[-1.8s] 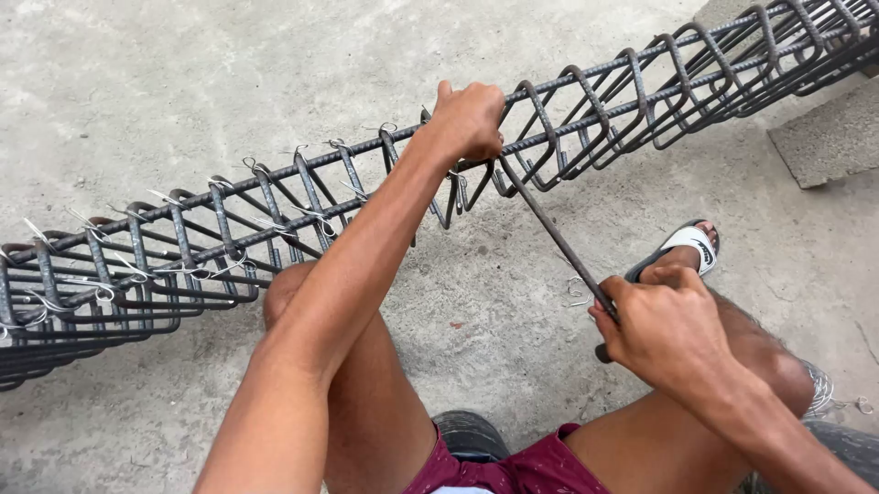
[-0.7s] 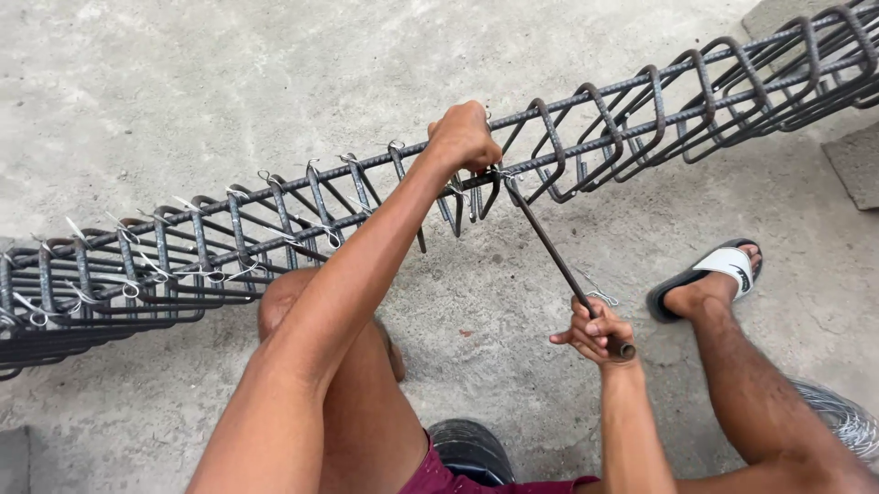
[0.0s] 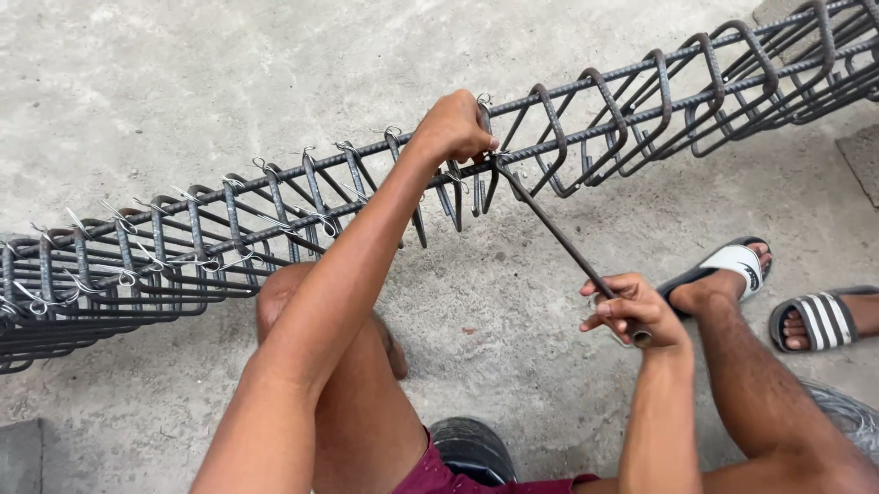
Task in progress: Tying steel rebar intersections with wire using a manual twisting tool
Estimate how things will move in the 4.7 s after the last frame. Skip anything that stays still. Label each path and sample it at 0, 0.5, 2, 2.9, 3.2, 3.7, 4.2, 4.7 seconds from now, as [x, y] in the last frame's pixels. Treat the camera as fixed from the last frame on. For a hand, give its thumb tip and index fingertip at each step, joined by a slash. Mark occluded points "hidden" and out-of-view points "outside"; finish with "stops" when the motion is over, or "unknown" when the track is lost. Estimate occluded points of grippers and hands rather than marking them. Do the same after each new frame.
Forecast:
T-handled steel twisting hook: [571, 251] [596, 250] [626, 292] [661, 307] [650, 309] [643, 309] stops
short silver tie wire: [499, 159] [505, 162] [510, 172] [503, 180] stops
left hand: [493, 146]/[487, 149] [495, 146]/[491, 145] [516, 169]/[486, 161] [497, 204]/[453, 139] [506, 196]/[460, 120] [512, 199]/[477, 125] [507, 196]/[477, 116] [495, 168]/[477, 167]
right hand: [606, 309]/[591, 294] [643, 311]/[618, 291] [666, 331]/[665, 327] [706, 359]/[716, 371] [697, 363]/[695, 368] [691, 361]/[687, 357] [690, 359]/[688, 360] [676, 351]/[680, 354]

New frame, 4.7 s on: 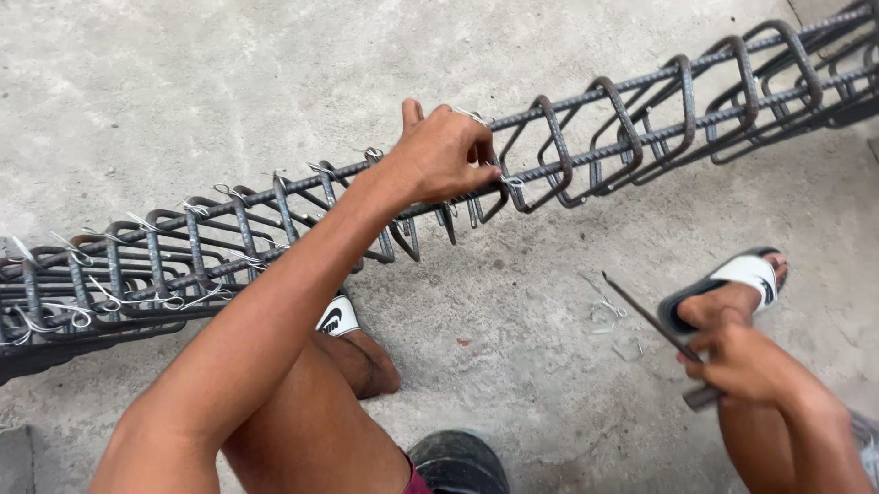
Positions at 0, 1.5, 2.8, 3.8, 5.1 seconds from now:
T-handled steel twisting hook: [657, 327] [551, 343] stops
short silver tie wire: [603, 314] [604, 294] outside outside [582, 278]
left hand: [501, 173]/[481, 171] [447, 130]/[433, 129] [623, 467]/[603, 446] [678, 415]/[631, 457] [554, 280]/[539, 272]
right hand: [692, 367]/[695, 370] [593, 306]/[601, 315] [662, 469]/[658, 460] [786, 385]/[728, 418] [601, 290]/[624, 330]

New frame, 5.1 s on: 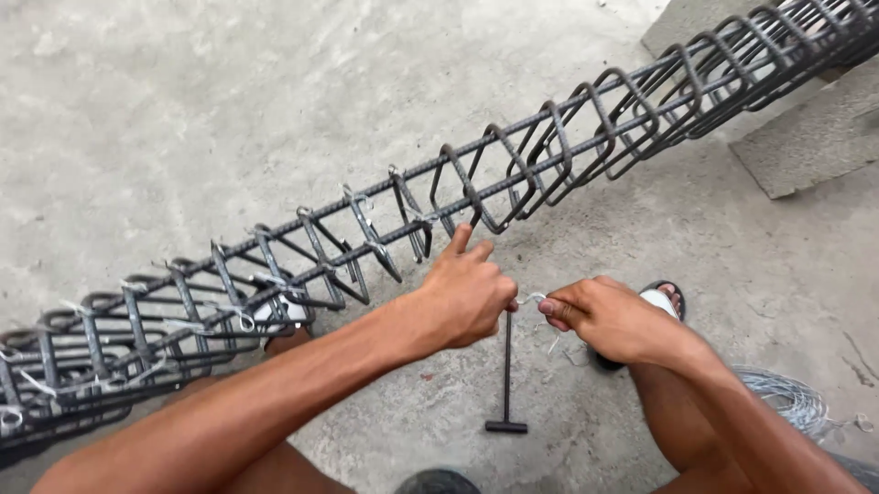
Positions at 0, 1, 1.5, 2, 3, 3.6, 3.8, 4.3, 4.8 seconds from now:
short silver tie wire: [532, 298] [516, 284] [514, 295] [527, 264] [499, 264] [486, 291] [484, 282] [491, 256] [487, 262]
left hand: [508, 304]/[494, 299] [504, 279]/[490, 306] [500, 292]/[490, 314] [498, 265]/[497, 283] [485, 268]/[474, 279] [476, 297]/[480, 323] [477, 272]/[482, 289] [497, 229]/[496, 265] [493, 238]/[490, 272]
right hand: [548, 305]/[574, 335] [535, 298]/[534, 299] [522, 300]/[538, 298] [537, 267]/[554, 272] [520, 264]/[535, 275] [497, 299]/[523, 308] [499, 292]/[523, 303] [508, 269]/[530, 288] [510, 270]/[522, 288]

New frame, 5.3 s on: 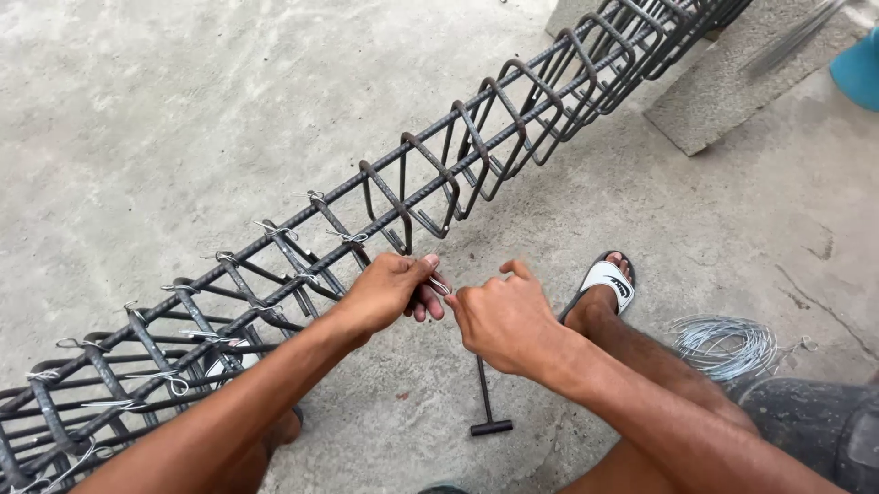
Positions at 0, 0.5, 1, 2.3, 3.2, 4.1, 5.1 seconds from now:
short silver tie wire: [441, 287] [434, 278] [451, 284] [470, 263] [462, 230] [463, 251] [428, 321]
left hand: [434, 262]/[446, 292] [426, 245]/[437, 285] [443, 263]/[434, 297] [447, 226]/[469, 263] [436, 183]/[466, 223] [451, 208]/[462, 245] [381, 327]/[394, 326]
right hand: [454, 303]/[476, 320] [448, 289]/[454, 289] [459, 289]/[471, 301] [472, 282]/[482, 279] [466, 251]/[469, 247] [485, 275]/[494, 307] [492, 309]/[491, 323]

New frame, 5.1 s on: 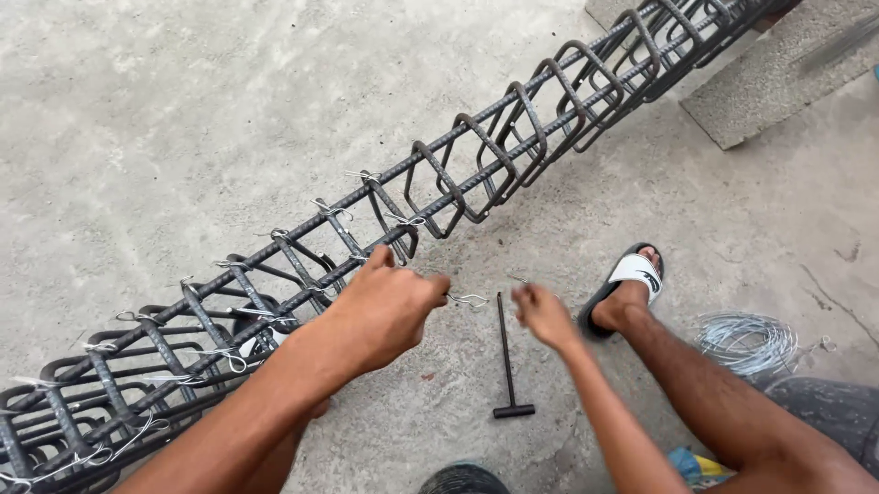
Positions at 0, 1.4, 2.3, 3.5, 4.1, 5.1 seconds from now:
T-handled steel twisting hook: [507, 357] [508, 354] [525, 318] [567, 220] [589, 158] [448, 104]
short silver tie wire: [467, 299] [420, 330] [460, 229] [500, 247] [538, 192] [454, 160]
left hand: [421, 303]/[432, 302] [372, 335]/[396, 339] [430, 244]/[429, 253] [496, 187]/[525, 202] [495, 192]/[488, 212] [400, 164]/[403, 170]
right hand: [515, 291]/[513, 304] [515, 372]/[516, 374] [534, 331]/[530, 323] [558, 238]/[550, 239] [557, 196]/[581, 191] [456, 160]/[459, 159]

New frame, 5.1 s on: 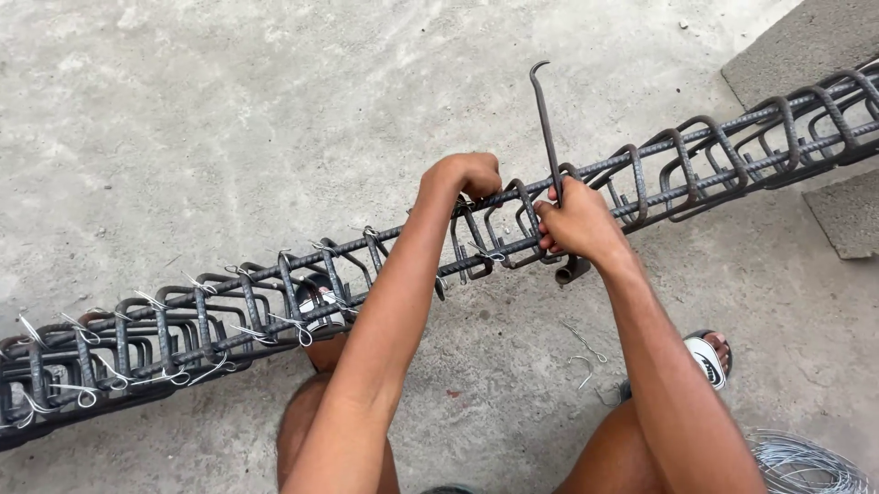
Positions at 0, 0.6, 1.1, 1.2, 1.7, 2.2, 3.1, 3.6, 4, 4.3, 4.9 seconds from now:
T-handled steel twisting hook: [552, 162] [561, 158] [585, 147] [579, 146] [564, 149] [607, 147] [578, 293] [574, 291] [583, 285] [579, 293] [585, 295]
short silver tie wire: [541, 204] [535, 204] [544, 204] [541, 203] hidden hidden [515, 194] [516, 200] [519, 196] [520, 200] [514, 206]
left hand: [486, 193]/[487, 198] [487, 191]/[480, 198] [520, 186]/[500, 188] [522, 186]/[504, 183] [533, 204]/[511, 197] [561, 189]/[512, 184] [529, 182]/[501, 191] [529, 184]/[503, 185] [527, 182]/[503, 189] [519, 183]/[508, 181] [517, 197]/[518, 190]
right hand: [543, 208]/[547, 206] [549, 204]/[554, 206] [561, 200]/[570, 192] [557, 201]/[566, 192] [546, 194]/[549, 192] [582, 178]/[585, 194] [589, 304]/[576, 340] [579, 294]/[569, 335] [591, 291]/[574, 319] [583, 318]/[586, 332] [624, 347]/[633, 359]

